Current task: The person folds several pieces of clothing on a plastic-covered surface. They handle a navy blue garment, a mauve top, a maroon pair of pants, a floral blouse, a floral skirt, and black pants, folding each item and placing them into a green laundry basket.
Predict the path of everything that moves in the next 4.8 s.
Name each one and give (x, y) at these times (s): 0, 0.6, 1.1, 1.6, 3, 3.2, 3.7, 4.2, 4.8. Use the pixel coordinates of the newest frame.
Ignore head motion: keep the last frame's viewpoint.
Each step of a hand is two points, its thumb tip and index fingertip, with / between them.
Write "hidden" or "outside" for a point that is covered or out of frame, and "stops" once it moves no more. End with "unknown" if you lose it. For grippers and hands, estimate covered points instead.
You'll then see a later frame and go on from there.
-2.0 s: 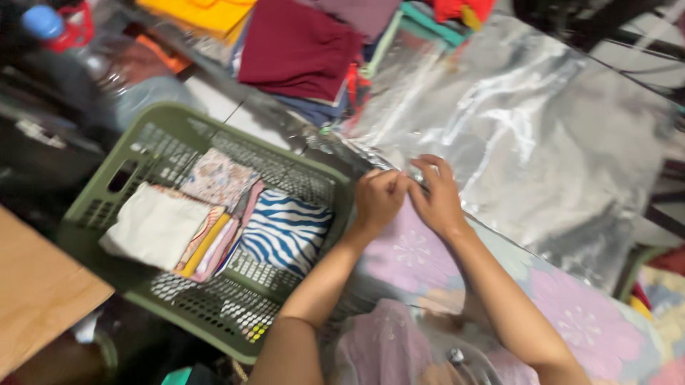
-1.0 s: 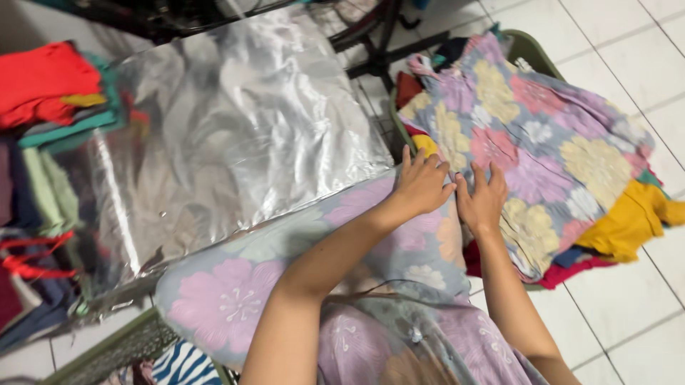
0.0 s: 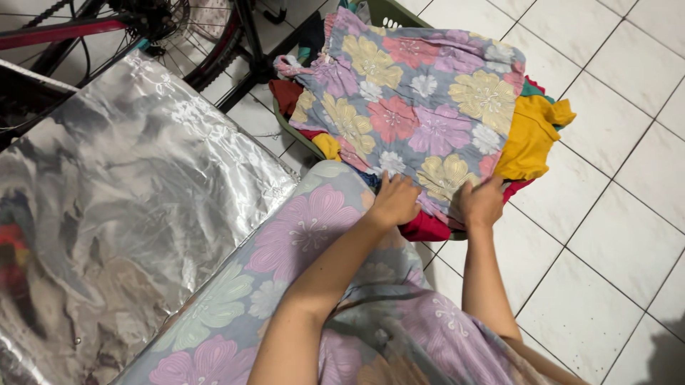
grey-blue floral blouse: (415, 109) (389, 71) (333, 15) (161, 124) (170, 180) (173, 147) (206, 73) (224, 62) (153, 225)
left hand: (421, 207)/(419, 192) (367, 125)/(379, 88) unknown
right hand: (468, 180)/(488, 179) (446, 106)/(490, 66) outside (252, 200)/(239, 178) (266, 214)/(265, 222) (313, 68)/(293, 71) (361, 36)/(341, 8) outside (256, 374)/(250, 382)

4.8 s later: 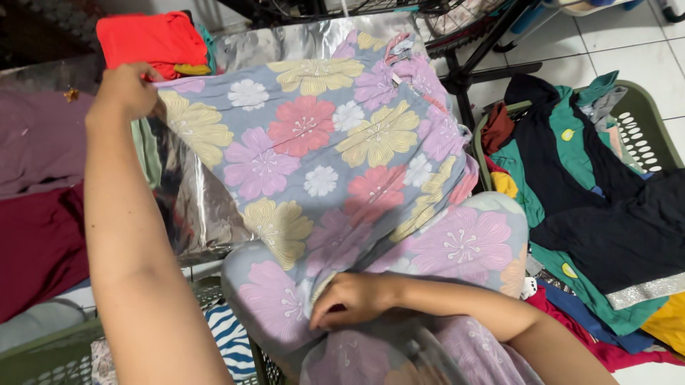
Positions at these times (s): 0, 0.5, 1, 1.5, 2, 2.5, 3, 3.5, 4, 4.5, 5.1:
grey-blue floral blouse: (326, 155) (317, 180) (314, 171) (333, 164) (330, 155) (346, 170) (340, 173) (306, 118) (307, 112) (319, 137) (302, 131)
left hand: (148, 85)/(154, 76) (163, 138)/(154, 125) (140, 127)/(125, 115) (130, 105)/(139, 116) (169, 112)/(169, 107) (211, 221)/(216, 204) (208, 176)/(200, 170) (201, 136)/(181, 113) (270, 227)/(264, 199) (244, 262)/(258, 234) (179, 159)/(165, 154)
right hand: (325, 326)/(316, 328) (328, 120)/(320, 121) (374, 18)/(379, 16) outside outside (464, 44)/(463, 50) (415, 61)/(408, 49) (383, 23)/outside (449, 91)/(448, 95) (498, 89)/(493, 94) (386, 28)/(393, 20)

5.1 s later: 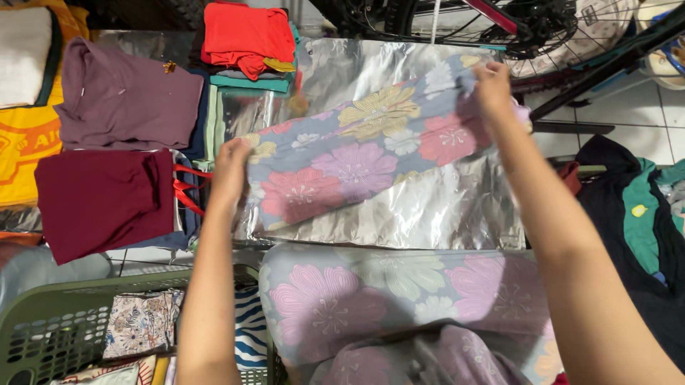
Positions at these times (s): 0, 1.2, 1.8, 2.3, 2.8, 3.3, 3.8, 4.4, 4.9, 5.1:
grey-blue floral blouse: (369, 150) (338, 154) (350, 152) (371, 154) (356, 152) (369, 144) (341, 180) (154, 290) (155, 337) (177, 328)
left hand: (251, 152)/(237, 143) (292, 119)/(292, 118) (393, 196)/(387, 184) (405, 238)/(392, 222) (409, 158)/(400, 112) (310, 120)/(323, 110) (294, 176)/(312, 169) (92, 338)/(111, 311) (132, 382)/(142, 360) (163, 363)/(169, 347)
right hand: (476, 69)/(484, 62) (350, 146)/(337, 145) (379, 129)/(375, 109) (420, 149)/(438, 129) (436, 126)/(423, 120) (435, 121)/(428, 106) (376, 156)/(365, 143) (168, 265)/(145, 209) (150, 321)/(142, 284) (168, 315)/(161, 276)

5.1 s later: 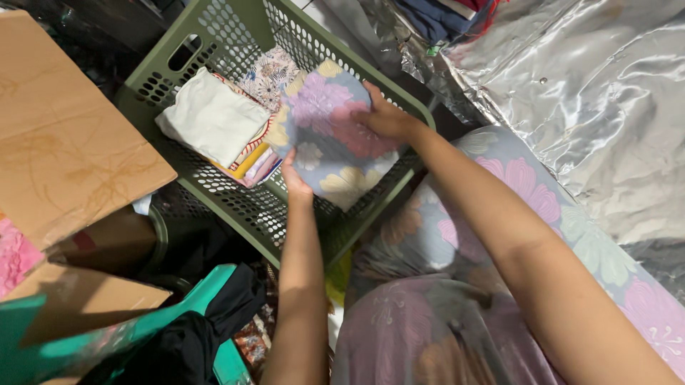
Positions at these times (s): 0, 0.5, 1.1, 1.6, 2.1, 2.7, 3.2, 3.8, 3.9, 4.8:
grey-blue floral blouse: (334, 134) (338, 155) (349, 149) (346, 168) stops
left hand: (293, 147)/(304, 141) (321, 162)/(300, 165) (338, 159)/(298, 171) (340, 157)/(315, 171) (437, 132)/(400, 93) outside outside outside outside outside
right hand: (356, 117)/(367, 83) (376, 133)/(388, 87) (398, 140)/(401, 94) (401, 143)/(408, 99) (484, 156)/(504, 112) outside outside outside outside outside

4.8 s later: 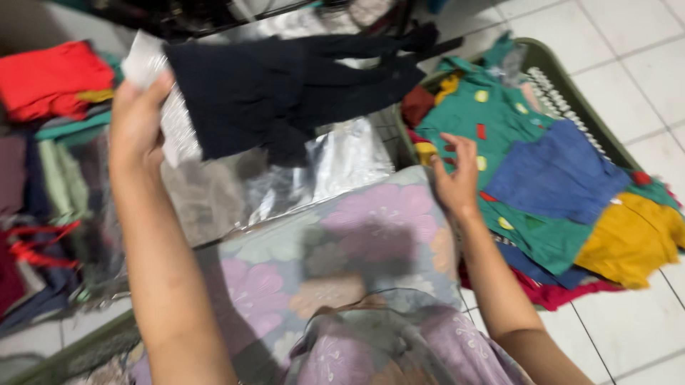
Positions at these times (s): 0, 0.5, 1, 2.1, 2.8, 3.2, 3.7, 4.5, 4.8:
black skirted leggings with silver waistband: (268, 96) (221, 149) (221, 156) (189, 167) (195, 160) (208, 160) (223, 162) (197, 154) (209, 156)
left hand: (172, 84)/(174, 70) (137, 194)/(113, 200) (132, 218)/(96, 207) (207, 231)/(153, 183) (163, 184)/(136, 167) (165, 181)/(127, 161) (94, 149)/(101, 159) (80, 152)/(73, 160) (86, 150)/(78, 157)
right hand: (434, 158)/(441, 137) (383, 97)/(382, 105) (357, 92)/(358, 85) (267, 176)/(274, 178) (199, 160)/(231, 158) (227, 142)/(247, 149) (171, 111)/(153, 98) (146, 64)/(153, 65) (149, 88)/(158, 82)

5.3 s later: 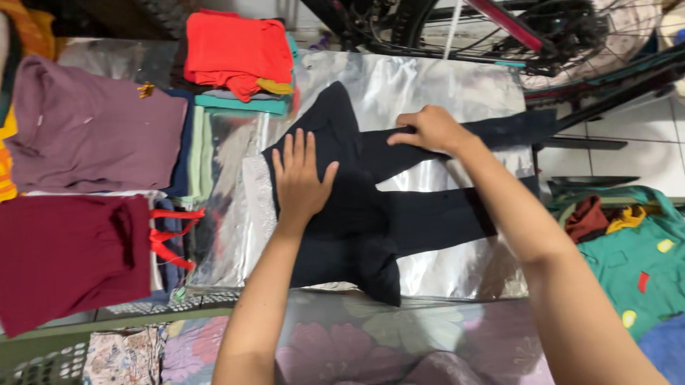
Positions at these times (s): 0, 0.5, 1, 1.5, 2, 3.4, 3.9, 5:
black skirted leggings with silver waistband: (369, 190) (365, 191) (369, 187) (371, 189) (372, 191) (381, 200) (381, 200) (375, 195)
left hand: (335, 165)/(308, 135) (335, 166)/(307, 135) (334, 166)/(309, 135) (335, 168)/(309, 136) (336, 168)/(309, 136) (338, 170)/(315, 137) (337, 172)/(317, 137) (375, 140)/(371, 120)
right hand: (395, 142)/(406, 129) (541, 102)/(542, 118) (511, 123)/(518, 117) (573, 81)/(566, 87) (597, 86)/(599, 87) (370, 157)/(387, 128) (542, 129)/(528, 151) (525, 45)/(543, 37)

